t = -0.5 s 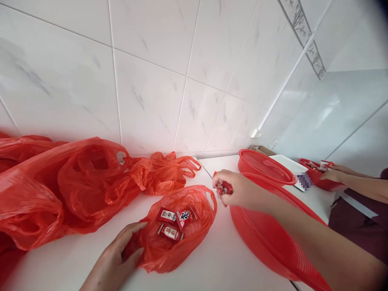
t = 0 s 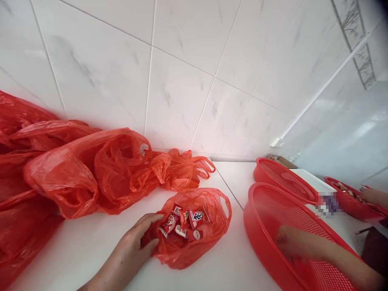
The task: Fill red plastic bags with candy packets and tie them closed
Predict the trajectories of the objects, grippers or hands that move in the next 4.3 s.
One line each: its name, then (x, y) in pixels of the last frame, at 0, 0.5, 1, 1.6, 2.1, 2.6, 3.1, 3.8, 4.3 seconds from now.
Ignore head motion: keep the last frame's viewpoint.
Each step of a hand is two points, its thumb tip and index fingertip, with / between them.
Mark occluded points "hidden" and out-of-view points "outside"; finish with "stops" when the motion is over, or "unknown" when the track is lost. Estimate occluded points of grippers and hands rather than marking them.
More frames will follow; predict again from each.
red plastic bag: (190, 228) (189, 228) (189, 229) (202, 236) (196, 267) (199, 244) (195, 241) (192, 239) (191, 233)
left hand: (153, 237)/(165, 218) (153, 238)/(164, 217) (151, 235)/(154, 207) (160, 189)/(151, 160) (195, 207)/(204, 199) (185, 200)/(186, 210) (189, 205)/(187, 211) (179, 208)/(180, 213) (135, 290)/outside
right hand: (284, 247)/(293, 252) (272, 214)/(272, 214) (222, 210)/(227, 201) (269, 165)/(259, 177) (184, 219)/(188, 230) (210, 192)/(192, 205) (205, 200)/(196, 196) (205, 191)/(197, 194) (206, 185)/(205, 183)

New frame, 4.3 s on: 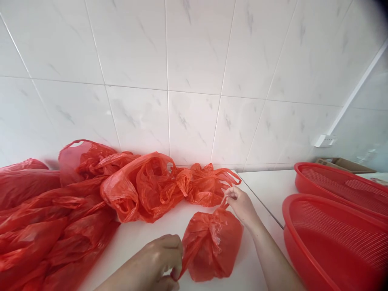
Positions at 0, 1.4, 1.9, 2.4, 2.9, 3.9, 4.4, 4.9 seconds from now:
red plastic bag: (212, 244) outside hidden hidden hidden hidden hidden hidden
red plastic bag: (207, 190) (207, 190) (207, 190) (208, 207) (209, 235) (212, 235) (213, 216) (208, 226)
left hand: (165, 286)/(170, 286) outside unknown

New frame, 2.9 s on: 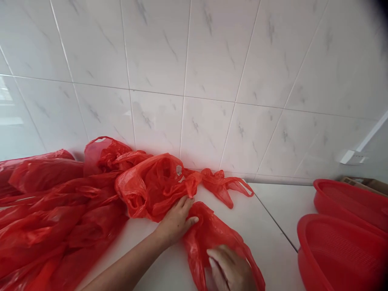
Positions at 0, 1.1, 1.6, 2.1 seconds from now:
red plastic bag: (215, 242) (219, 245) (221, 224) (215, 234)
left hand: (196, 219)/(197, 203) (206, 265)/(207, 231) (191, 220)/(188, 224) (177, 207)/(178, 209)
right hand: (216, 260)/(207, 255) (237, 237)/(234, 237) (252, 230)/(249, 231) (254, 225)/(248, 235)

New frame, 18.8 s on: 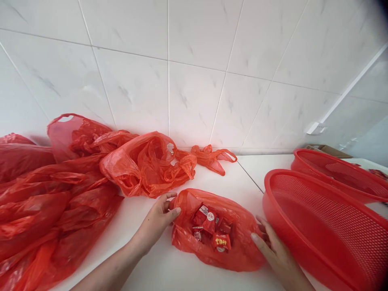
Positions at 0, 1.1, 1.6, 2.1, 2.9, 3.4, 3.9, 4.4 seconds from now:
red plastic bag: (215, 232) (202, 176) (202, 180) (198, 173) (201, 191) (200, 194) (198, 188) (197, 192)
left hand: (183, 205)/(181, 195) (163, 135)/(155, 133) (171, 141)/(167, 128) (177, 142)/(175, 146) (202, 173)/(207, 165) (195, 173)/(204, 172) (187, 167)/(189, 172) (189, 171)/(190, 176)
right hand: (252, 232)/(251, 216) (233, 149)/(241, 139) (231, 181)/(227, 174) (229, 147)/(224, 146) (204, 156)/(205, 169) (203, 160)/(204, 172) (208, 160)/(197, 172) (201, 172)/(191, 168)

